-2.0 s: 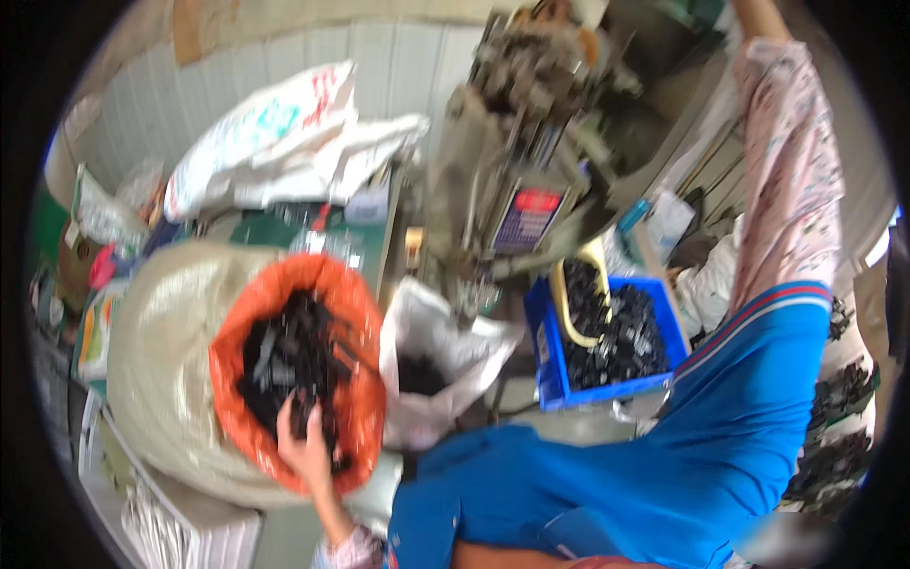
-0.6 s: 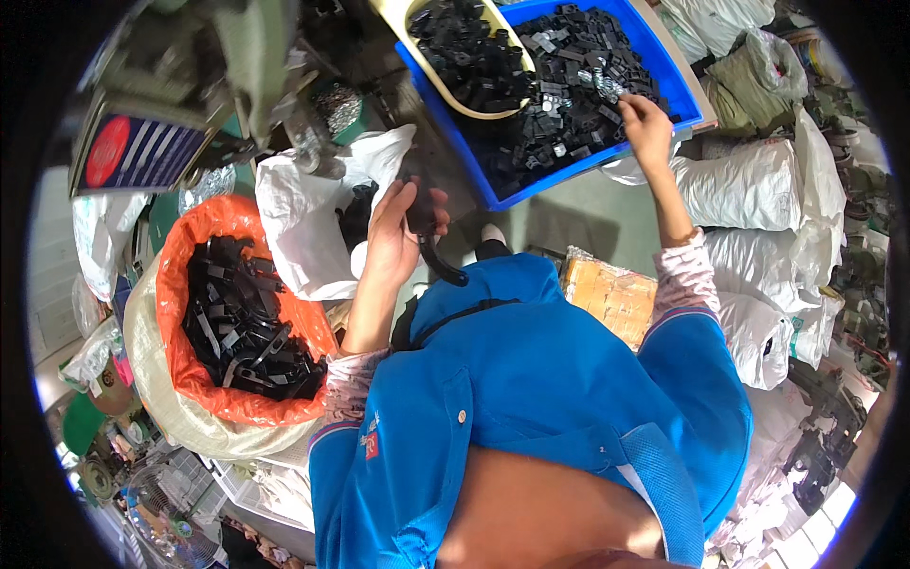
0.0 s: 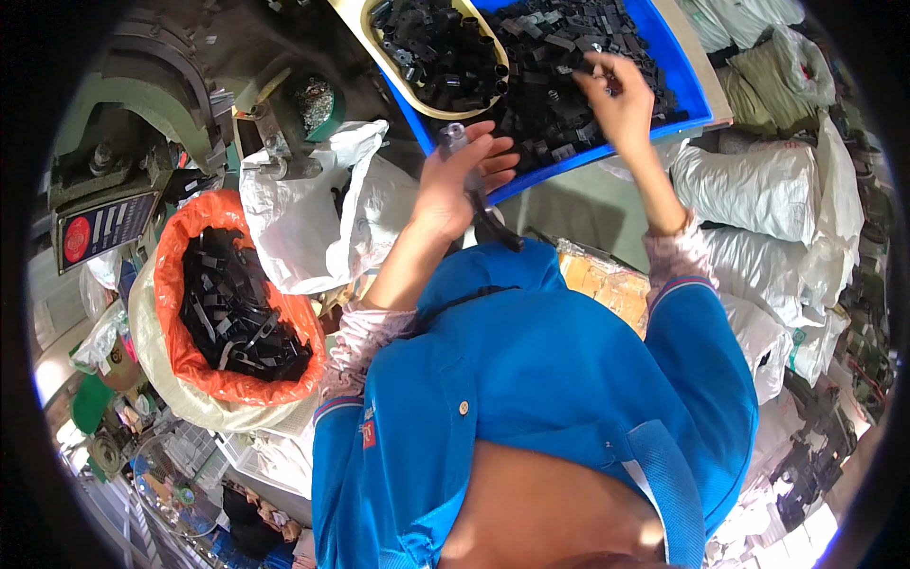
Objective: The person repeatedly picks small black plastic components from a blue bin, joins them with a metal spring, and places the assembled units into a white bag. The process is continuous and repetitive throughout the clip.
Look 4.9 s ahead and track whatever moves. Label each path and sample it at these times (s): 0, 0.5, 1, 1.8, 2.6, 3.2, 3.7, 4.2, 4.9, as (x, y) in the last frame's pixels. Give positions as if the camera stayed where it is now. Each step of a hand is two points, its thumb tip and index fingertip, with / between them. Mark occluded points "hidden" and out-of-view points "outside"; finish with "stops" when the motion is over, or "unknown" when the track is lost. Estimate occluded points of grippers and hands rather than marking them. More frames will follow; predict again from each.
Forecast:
curved black plastic lever: (475, 192) (419, 195) (417, 204) (410, 174) (333, 227) (300, 235) (348, 273) (356, 263) (367, 187)
small black plastic slider: (586, 65) (430, 159) (429, 161) (438, 165) (366, 184) (349, 186) (339, 192) (353, 207) hidden
small metal spring: hidden hidden hidden (436, 162) (349, 194) (338, 195) (337, 216) hidden hidden
left hand: (484, 140)/(491, 128) (418, 156)/(420, 136) (432, 166)/(432, 146) (445, 182)/(435, 159) (343, 210)/(336, 205) (321, 213)/(316, 216) (350, 250)/(348, 224) (358, 240)/(358, 216) (391, 200)/(376, 206)
right hand: (578, 78)/(584, 60) (565, 90)/(562, 86) (566, 90)/(565, 84) (451, 169)/(444, 160) (383, 175)/(372, 174) (360, 175)/(352, 171) (341, 174)/(337, 171) (355, 198)/(354, 192) (406, 112)/(401, 105)

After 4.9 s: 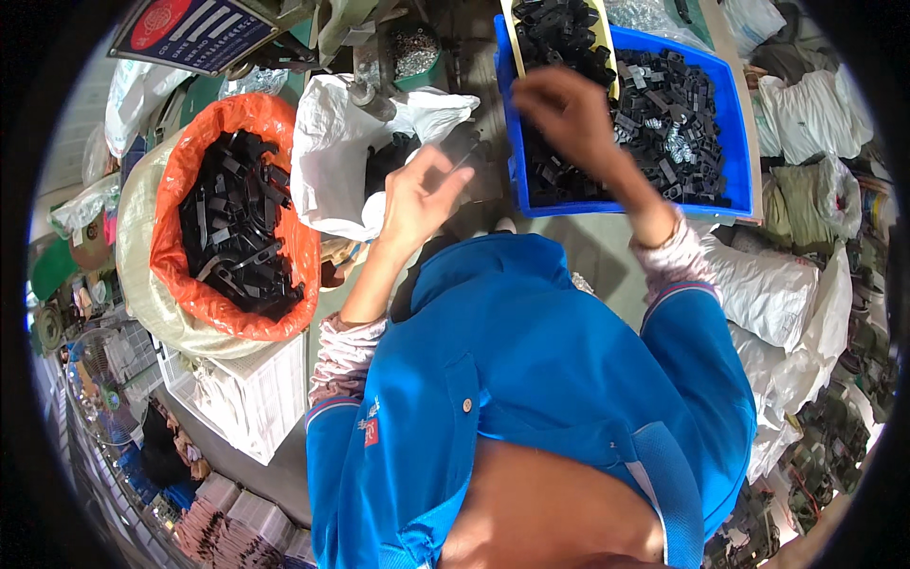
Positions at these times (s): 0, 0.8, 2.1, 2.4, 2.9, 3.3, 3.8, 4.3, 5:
curved black plastic lever: (448, 154) (409, 141) (353, 121) (342, 100) (346, 96) (335, 95) (342, 121) hidden hidden
black plastic hinge bracket: hidden (534, 4) (389, 101) (370, 83) (384, 77) (375, 78) (374, 103) hidden hidden
left hand: (466, 175)/(448, 175) (420, 152)/(402, 162) (349, 139)/(347, 111) (337, 117)/(332, 103) (341, 109)/(336, 95) (339, 111)/(334, 97) (342, 149)/(333, 126) (321, 197)/(324, 189) (242, 185)/(245, 184)
right hand: (516, 102)/(513, 94) (549, 36)/(540, 21) (388, 113)/(377, 98) (378, 96)/(369, 78) (397, 85)/(395, 74) (404, 32)/(402, 23) (402, 34)/(398, 27) (386, 66)/(380, 62) (500, 177)/(499, 169)

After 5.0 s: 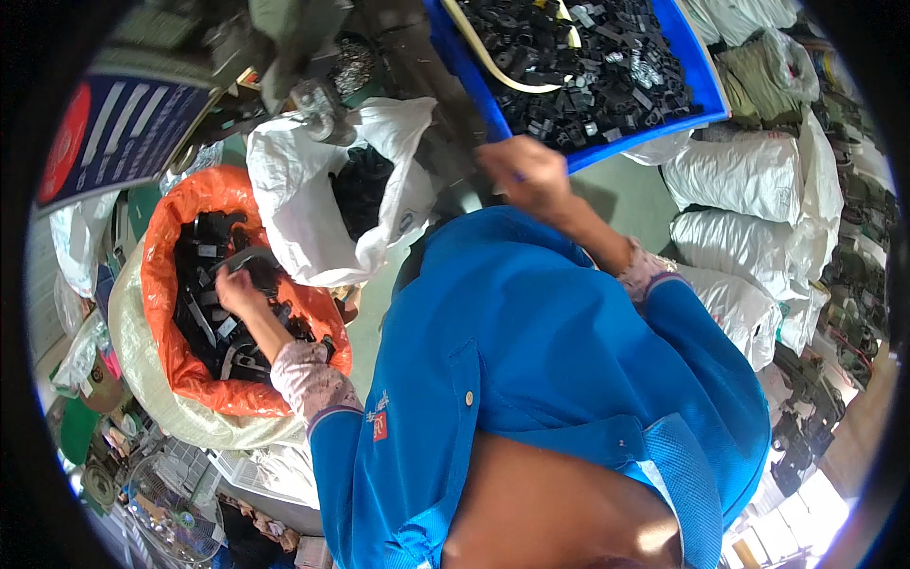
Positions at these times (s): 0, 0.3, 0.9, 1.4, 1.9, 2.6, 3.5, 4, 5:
curved black plastic lever: (250, 260) (259, 275) (548, 128) (555, 145) (535, 155) (514, 166) (549, 126) (535, 143) (451, 154)
small black plastic slider: hidden hidden (576, 122) (591, 127) (569, 153) (546, 138) (580, 143) (567, 138) (492, 138)
small metal spring: hidden hidden hidden hidden hidden hidden (584, 123) (578, 118) (486, 130)
left hand: (222, 268)/(224, 264) (222, 265)/(219, 254) (577, 130)/(565, 113) (581, 125)/(579, 121) (565, 137)/(561, 135) (533, 123)/(532, 122) (583, 130)/(576, 125) (560, 117)/(562, 123) (493, 151)/(474, 128)
right hand: (489, 159)/(485, 151) (576, 102)/(588, 93) (589, 134)/(586, 127) (636, 85)/(635, 76) (624, 48)/(644, 27) (571, 93)/(568, 65) (590, 117)/(577, 110) (592, 117)/(584, 100) (504, 119)/(493, 118)

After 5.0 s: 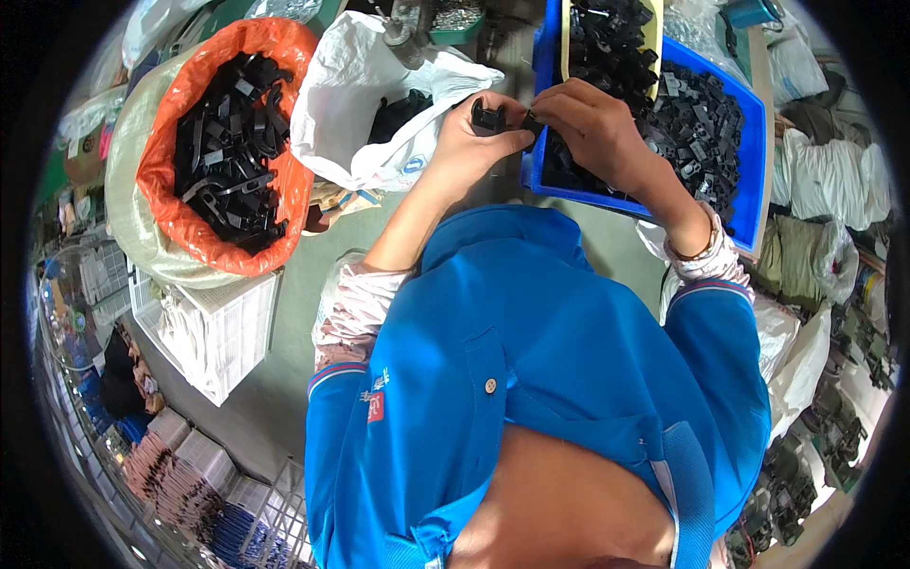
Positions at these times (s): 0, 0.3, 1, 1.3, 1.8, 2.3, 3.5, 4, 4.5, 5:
curved black plastic lever: (488, 119) (459, 127) (439, 123) (433, 117) (446, 162) (465, 164) (488, 137) (498, 118) (477, 116) (438, 87)
small black plastic slider: (530, 128) (499, 115) (492, 102) (487, 97) (500, 95) (510, 84) (511, 104) hidden hidden hidden
small metal spring: (529, 114) (493, 104) (469, 99) (467, 100) (480, 101) (492, 99) hidden hidden hidden hidden
left hand: (524, 138)/(520, 111) (500, 129)/(489, 94) (458, 111)/(458, 95) (458, 108)/(452, 102) (425, 103)/(452, 103) (473, 138)/(476, 116) (495, 137)/(497, 115) (507, 130)/(496, 103) (489, 132)/(472, 129) (442, 108)/(417, 114)
right hand: (549, 115)/(541, 107) (515, 99)/(503, 82) (505, 106)/(494, 98) (503, 106)/(495, 90) (520, 88)/(503, 79) (536, 71)/(518, 67) (526, 100)/(520, 94) (519, 113)/(520, 117) (622, 71)/(608, 50) (554, 64)/(542, 45)

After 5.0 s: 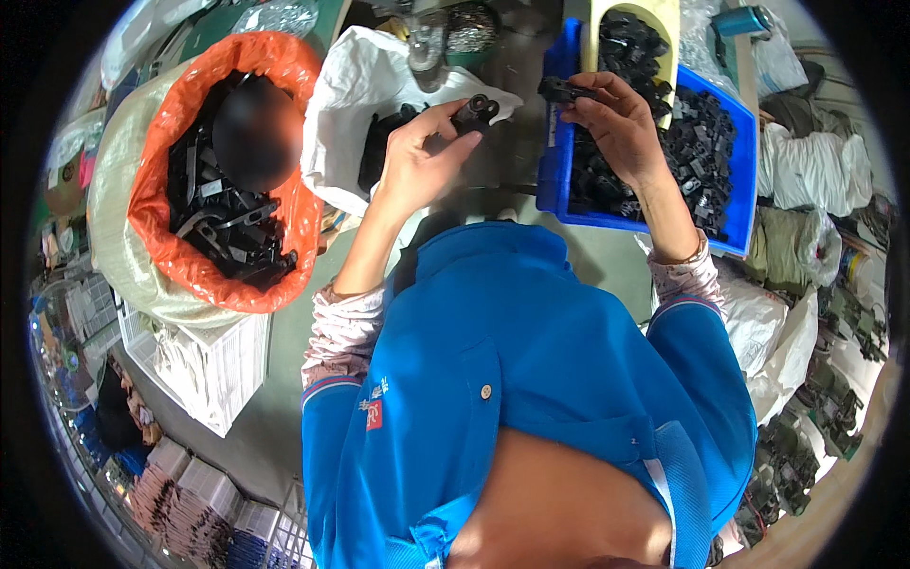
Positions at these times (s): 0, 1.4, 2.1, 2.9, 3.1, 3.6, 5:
curved black plastic lever: (468, 118) (405, 50) (403, 52) hidden hidden hidden hidden
black plastic hinge bracket: (563, 91) (450, 41) (450, 43) hidden hidden hidden hidden
curved black plastic lever: hidden hidden hidden hidden hidden (214, 145) (582, 173)
left hand: (472, 140)/(446, 146) (401, 64)/(394, 48) (393, 69)/(391, 56) (308, 137)/(314, 116) (291, 164)/(303, 146) (193, 128)/(213, 121) (602, 196)/(603, 173)
right hand: (586, 100)/(573, 79) (446, 56)/(446, 39) (486, 48)/(479, 33) (500, 30)/(509, 22) (481, 30)/(481, 29) (417, 36)/(418, 36) (619, 207)/(624, 204)

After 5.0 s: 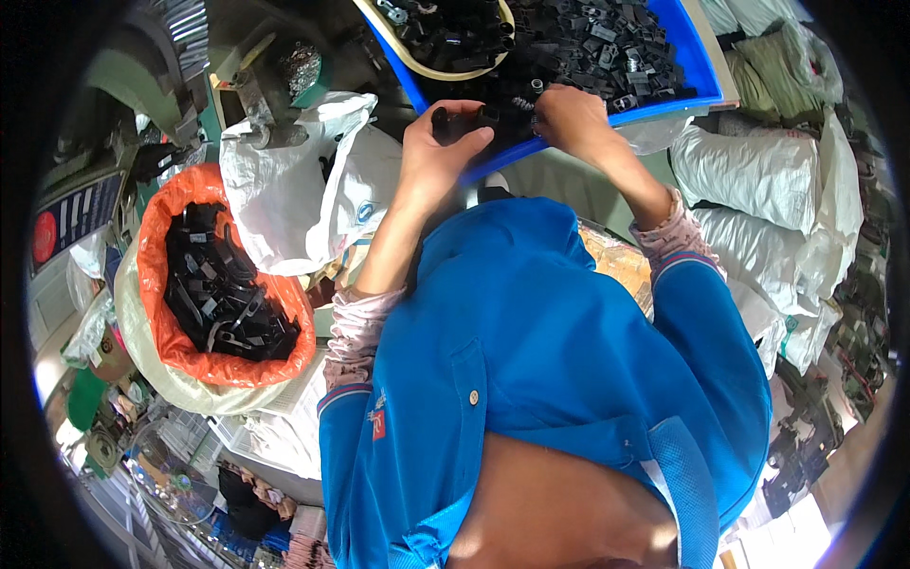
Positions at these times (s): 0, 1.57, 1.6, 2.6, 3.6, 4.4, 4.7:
curved black plastic lever: (452, 127) (347, 175) (347, 173) (373, 213) (384, 198) (364, 138) (340, 150)
small black plastic slider: (488, 118) (387, 134) (387, 133) (388, 113) (385, 135) hidden hidden
small metal spring: (537, 125) (368, 144) (369, 143) (374, 127) (383, 152) hidden hidden
left hand: (487, 134)/(478, 110) (358, 154)/(356, 153) (360, 153)/(358, 153) (339, 182)/(353, 156) (392, 177)/(382, 152) (377, 157)/(365, 166) (356, 165)/(338, 178)
right hand: (539, 126)/(545, 119) (401, 132)/(387, 119) (401, 132)/(387, 118) (403, 98)/(384, 95) (387, 117)/(381, 110) (388, 90)/(379, 84) outside

